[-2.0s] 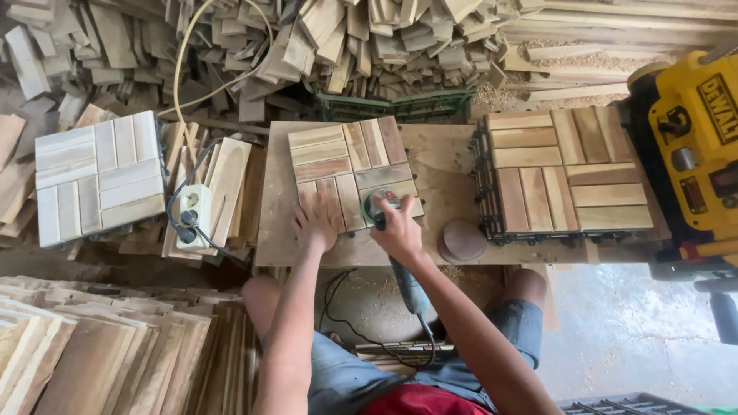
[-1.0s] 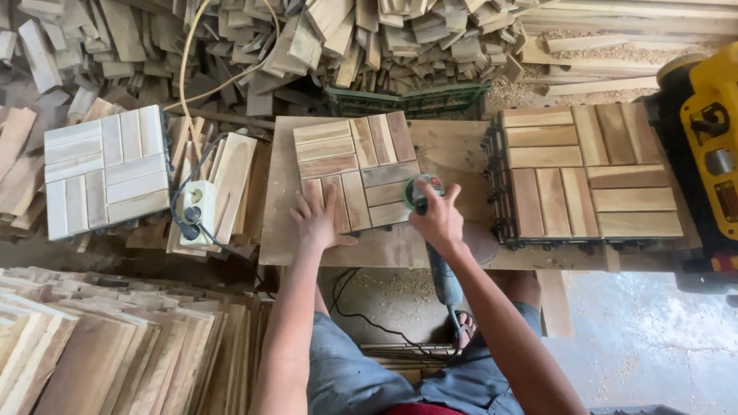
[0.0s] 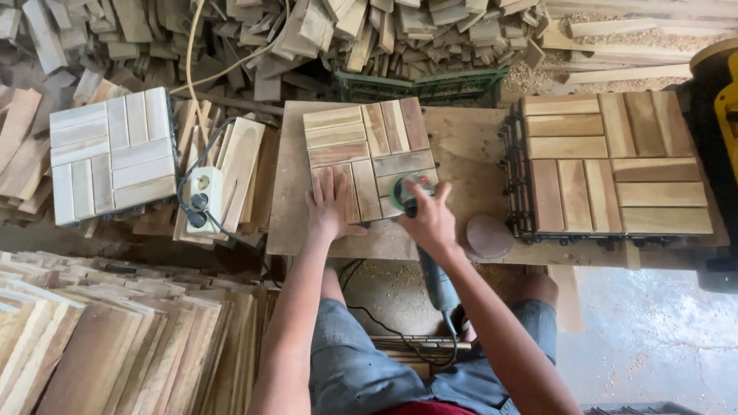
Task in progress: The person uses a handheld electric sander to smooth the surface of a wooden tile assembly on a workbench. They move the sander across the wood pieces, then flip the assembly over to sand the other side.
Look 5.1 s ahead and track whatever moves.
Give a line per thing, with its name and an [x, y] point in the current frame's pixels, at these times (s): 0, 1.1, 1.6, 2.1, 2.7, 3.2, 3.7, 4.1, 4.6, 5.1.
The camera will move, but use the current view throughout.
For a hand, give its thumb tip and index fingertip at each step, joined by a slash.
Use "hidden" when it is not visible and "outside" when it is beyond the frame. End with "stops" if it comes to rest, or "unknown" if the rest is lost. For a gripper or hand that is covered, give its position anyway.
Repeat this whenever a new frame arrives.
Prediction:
handheld electric sander: [426, 251] [427, 255] [445, 253] [429, 257] [422, 257] [426, 258] [446, 254] [424, 261] [435, 256] [430, 261]
right hand: [405, 219]/[407, 186] [408, 224]/[409, 189] [428, 217]/[435, 184] [408, 223]/[409, 190] [402, 223]/[405, 188] [404, 224]/[407, 190] [427, 220]/[434, 186] [404, 230]/[406, 195] [418, 225]/[424, 189] [411, 231]/[414, 195]

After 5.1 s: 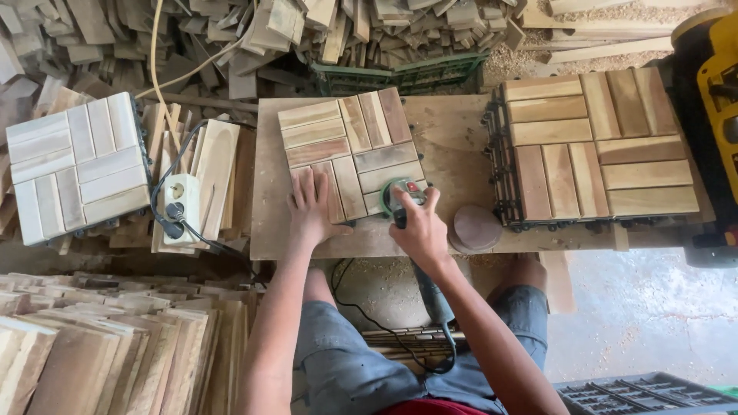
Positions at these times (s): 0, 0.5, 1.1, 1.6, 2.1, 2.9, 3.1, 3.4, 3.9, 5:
handheld electric sander: [417, 259] [427, 250] [419, 250] [433, 242] [433, 244] [398, 255] [423, 249] [430, 246] [413, 253] [432, 246]
right hand: [396, 230]/[397, 192] [406, 219]/[412, 181] [398, 217]/[400, 181] [415, 210]/[420, 175] [414, 211]/[418, 175] [375, 224]/[374, 186] [404, 215]/[407, 180] [411, 212]/[417, 177] [392, 222]/[392, 186] [412, 214]/[416, 179]

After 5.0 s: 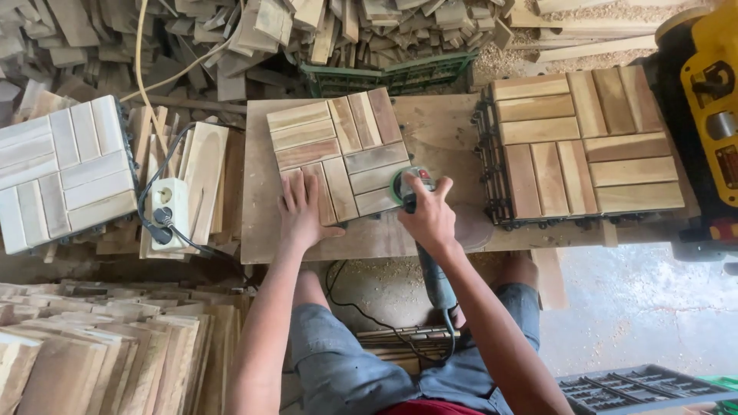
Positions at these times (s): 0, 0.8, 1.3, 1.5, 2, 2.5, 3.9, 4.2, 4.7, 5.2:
handheld electric sander: [424, 247] [396, 255] [425, 246] [404, 254] [406, 259] [425, 247] [388, 254] [424, 241] [393, 251] [430, 240]
right hand: [404, 215]/[407, 179] [374, 224]/[373, 188] [406, 213]/[412, 177] [383, 221]/[385, 186] [383, 230]/[383, 192] [407, 216]/[413, 180] [365, 226]/[361, 189] [404, 210]/[408, 174] [369, 220]/[368, 183] [412, 207]/[416, 172]

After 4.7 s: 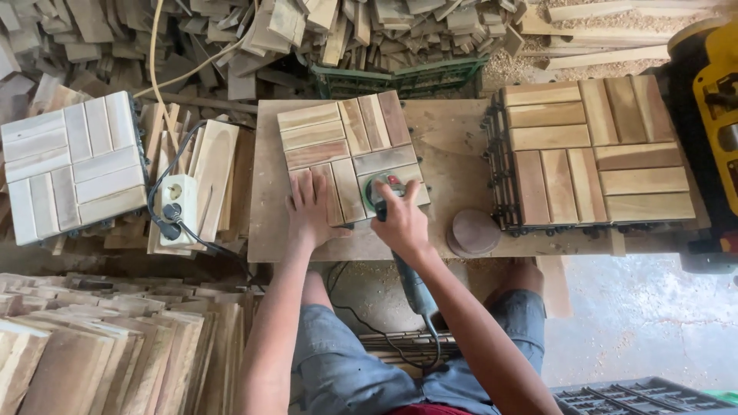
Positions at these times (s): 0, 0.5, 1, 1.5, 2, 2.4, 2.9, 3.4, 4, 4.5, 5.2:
handheld electric sander: [399, 254] [437, 244] [395, 256] [431, 245] [398, 258] [424, 246] [405, 251] [430, 247] [395, 257] [437, 242] [419, 236]
right hand: [376, 222]/[376, 185] [420, 210]/[425, 176] [373, 223]/[372, 186] [414, 211]/[418, 176] [374, 224]/[372, 187] [405, 214]/[409, 178] [383, 219]/[386, 182] [409, 214]/[413, 178] [372, 229]/[369, 191] [423, 209]/[433, 174] [400, 205]/[403, 169]

